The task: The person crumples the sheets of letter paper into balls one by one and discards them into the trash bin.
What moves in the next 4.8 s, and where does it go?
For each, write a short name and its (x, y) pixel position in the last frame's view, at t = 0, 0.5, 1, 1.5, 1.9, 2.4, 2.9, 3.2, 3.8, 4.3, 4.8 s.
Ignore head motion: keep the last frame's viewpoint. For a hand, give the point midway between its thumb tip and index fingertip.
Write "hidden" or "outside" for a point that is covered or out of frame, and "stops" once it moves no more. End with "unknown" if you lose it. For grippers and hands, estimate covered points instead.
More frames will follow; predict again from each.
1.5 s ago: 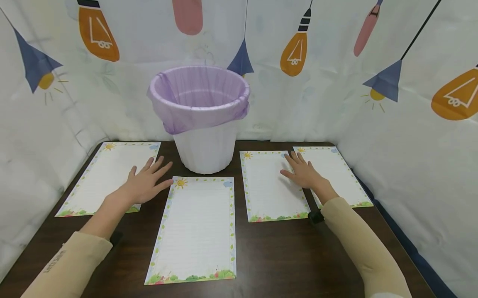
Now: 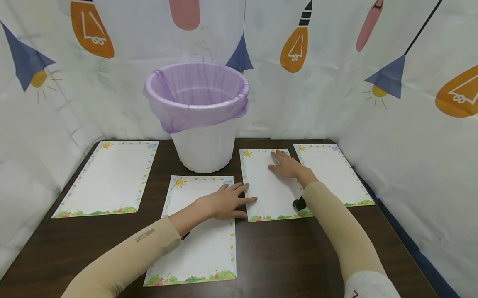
letter paper with decorated border: (273, 183) (273, 184) (275, 189) (275, 190) (275, 190) (278, 192) (283, 198) (283, 198) (285, 186) (286, 177) (279, 184)
right hand: (264, 160) (268, 161) (275, 165) (279, 165) (278, 166) (288, 157) (297, 168) (301, 170) (309, 166) (314, 163) (309, 171)

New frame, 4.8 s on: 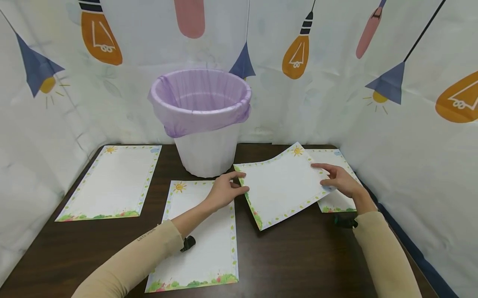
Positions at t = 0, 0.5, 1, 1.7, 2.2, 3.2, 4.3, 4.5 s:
letter paper with decorated border: (281, 188) (278, 190) (274, 192) (270, 194) (267, 194) (265, 188) (256, 192) (253, 192)
left hand: (240, 184) (235, 183) (236, 183) (239, 183) (238, 183) (232, 170) (238, 181) (235, 180)
right hand: (311, 175) (308, 167) (298, 173) (285, 174) (275, 180) (265, 175) (259, 166) (253, 170)

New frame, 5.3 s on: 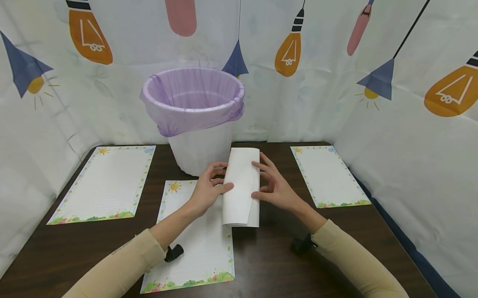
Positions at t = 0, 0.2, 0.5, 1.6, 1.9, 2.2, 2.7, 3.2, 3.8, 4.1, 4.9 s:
letter paper with decorated border: (242, 187) (241, 188) (240, 192) (244, 187) (248, 176) (248, 173) (244, 176) stops
left hand: (223, 175) (222, 176) (224, 178) (227, 180) (227, 177) (231, 182) (229, 177) (227, 176) (223, 176) (224, 176) (231, 180)
right hand: (245, 179) (246, 186) (246, 192) (243, 186) (247, 181) (247, 178) (242, 181) (239, 181) (233, 187) (232, 190) (241, 181)

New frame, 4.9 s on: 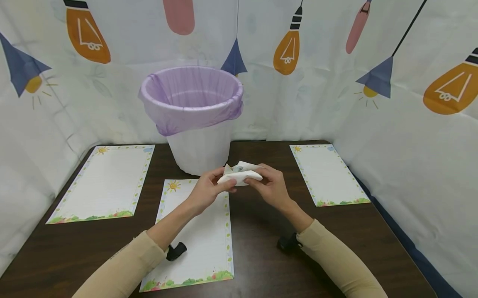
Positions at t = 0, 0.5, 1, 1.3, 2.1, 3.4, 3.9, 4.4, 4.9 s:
letter paper with decorated border: (240, 175) (237, 172) (232, 171) (231, 171) (227, 164) (227, 168) (228, 170) (226, 167) (229, 165)
left hand: (230, 179) (224, 174) (218, 174) (218, 173) (206, 162) (216, 165) (220, 170) (216, 165) (216, 165)
right hand: (240, 180) (243, 172) (238, 175) (237, 175) (232, 169) (225, 175) (226, 175) (226, 172) (228, 169)

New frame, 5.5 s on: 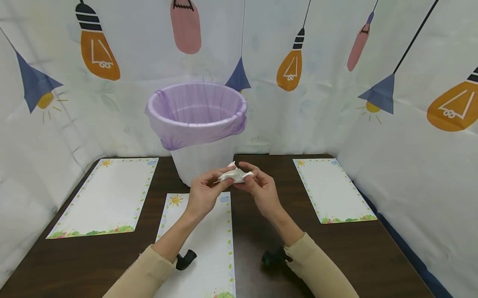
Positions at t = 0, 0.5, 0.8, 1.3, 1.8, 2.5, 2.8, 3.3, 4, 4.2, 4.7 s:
letter paper with decorated border: (236, 175) (232, 172) (232, 175) (230, 174) (231, 180) (230, 188) (229, 191) (231, 185) (232, 186) (230, 183) (232, 181)
left hand: (225, 181) (218, 173) (221, 178) (219, 173) (222, 180) (222, 184) (223, 190) (224, 190) (224, 187) (223, 185) (224, 183)
right hand: (239, 183) (236, 184) (234, 189) (231, 182) (226, 182) stops

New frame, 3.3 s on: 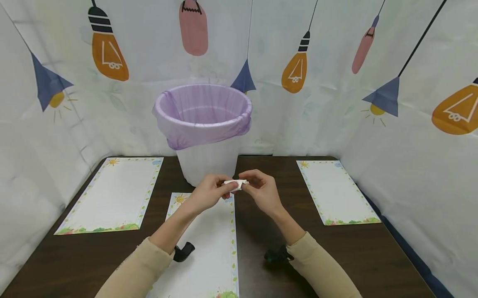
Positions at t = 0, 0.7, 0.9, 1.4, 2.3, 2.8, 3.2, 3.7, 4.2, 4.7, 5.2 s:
letter paper with decorated border: (236, 185) (236, 185) (235, 183) (237, 181) (239, 178) (239, 176) (239, 174) (244, 166) (248, 153) (248, 134) (238, 108)
left hand: (229, 190) (229, 187) (227, 185) (228, 182) (232, 178) (232, 176) (232, 175) (206, 153) (158, 113) (151, 109) (150, 110)
right hand: (233, 182) (233, 185) (231, 186) (231, 185) (234, 181) (234, 178) (233, 176) (240, 168) (243, 156) (243, 136) (232, 109)

